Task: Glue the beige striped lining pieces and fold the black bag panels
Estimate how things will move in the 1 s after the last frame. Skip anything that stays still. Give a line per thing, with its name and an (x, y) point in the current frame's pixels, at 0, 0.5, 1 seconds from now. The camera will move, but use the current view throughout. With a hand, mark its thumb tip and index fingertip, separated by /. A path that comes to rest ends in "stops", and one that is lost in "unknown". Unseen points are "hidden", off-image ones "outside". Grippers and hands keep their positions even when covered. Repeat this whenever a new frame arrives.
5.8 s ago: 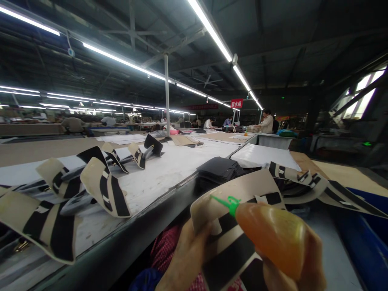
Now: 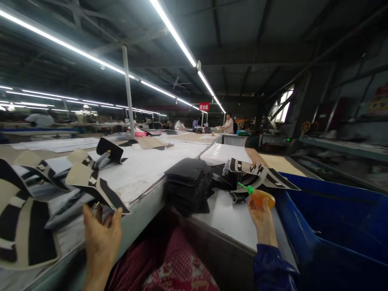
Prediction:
amber glue bottle with green nozzle: (261, 198) (253, 180) (281, 164)
beige striped bag panel: (249, 171) (251, 169) (259, 174)
right hand: (263, 193)/(258, 191) (258, 175)/(256, 175) (282, 158)/(274, 160)

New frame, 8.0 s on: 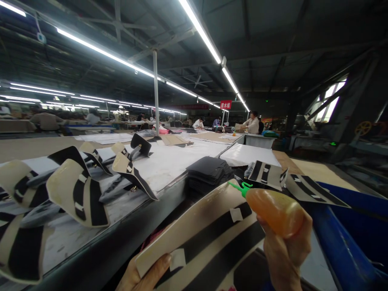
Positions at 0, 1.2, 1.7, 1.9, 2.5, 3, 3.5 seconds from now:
amber glue bottle with green nozzle: (274, 211) (267, 217) (275, 202) (277, 197) (280, 189) (280, 171) (350, 188)
beige striped bag panel: hidden hidden (180, 185) (171, 163) (170, 167) (164, 169) (164, 169)
beige striped bag panel: (267, 175) (267, 175) (267, 175) (267, 175) (267, 175) (261, 173) (264, 189)
right hand: (255, 207)/(286, 200) (250, 214)/(278, 206) unknown

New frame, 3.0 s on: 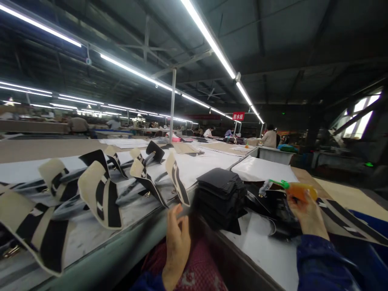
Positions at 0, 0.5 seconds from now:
amber glue bottle with green nozzle: (301, 192) outside
beige striped bag panel: (278, 192) (283, 211)
left hand: (184, 214)/(182, 206) (222, 199)/(221, 196)
right hand: (308, 184)/(300, 183) outside/(355, 201)

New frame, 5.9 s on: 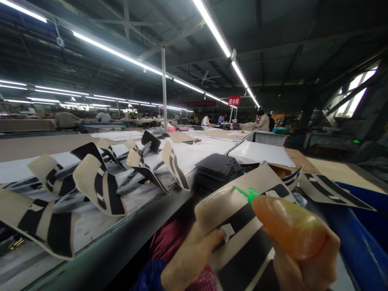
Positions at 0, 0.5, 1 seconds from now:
amber glue bottle with green nozzle: hidden (280, 236) (289, 228)
beige striped bag panel: (246, 226) (245, 232) (235, 231)
left hand: (228, 229)/(225, 214) (224, 232)/(223, 222) (210, 237)/(209, 228)

